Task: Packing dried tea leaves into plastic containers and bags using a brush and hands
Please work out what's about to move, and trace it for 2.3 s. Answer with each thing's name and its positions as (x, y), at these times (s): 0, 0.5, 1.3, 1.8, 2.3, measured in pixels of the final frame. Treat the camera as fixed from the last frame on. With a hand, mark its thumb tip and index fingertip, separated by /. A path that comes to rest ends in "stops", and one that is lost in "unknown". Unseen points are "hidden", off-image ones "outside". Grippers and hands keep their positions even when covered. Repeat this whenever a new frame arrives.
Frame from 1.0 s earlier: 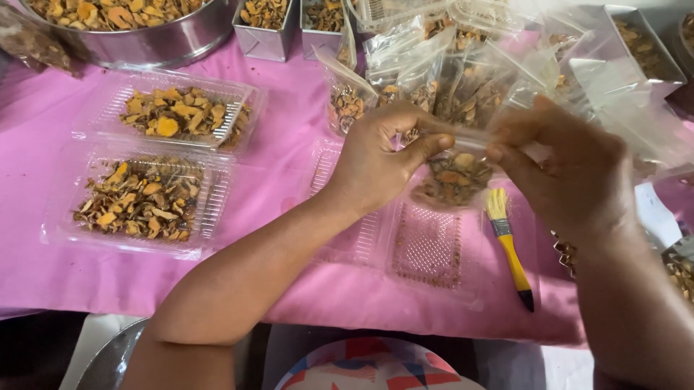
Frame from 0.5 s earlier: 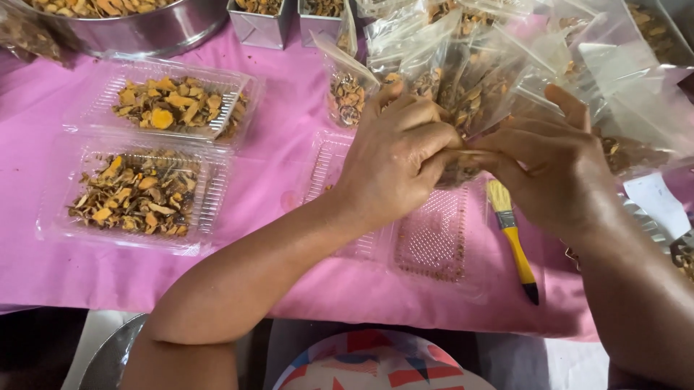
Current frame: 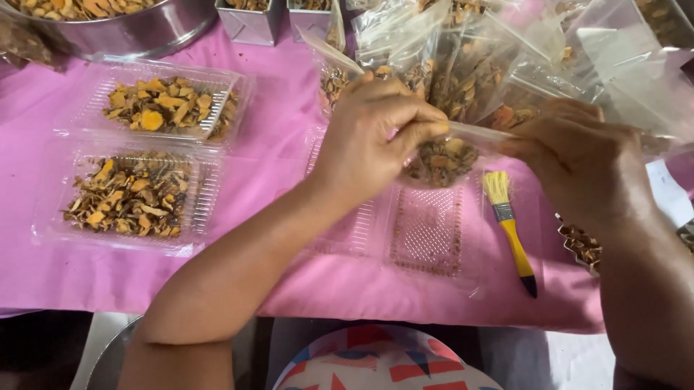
small clear zip bag of dried tea: (445, 155) (466, 121) (412, 136) (395, 128) (403, 105)
left hand: (444, 129)/(443, 127) (405, 105)/(426, 72) (401, 98)/(457, 117) (392, 96)/(426, 127) (393, 110)/(421, 114)
right hand: (500, 143)/(502, 144) (553, 99)/(556, 113) (429, 210)/(437, 182) (433, 180)/(420, 162) (459, 162)/(457, 145)

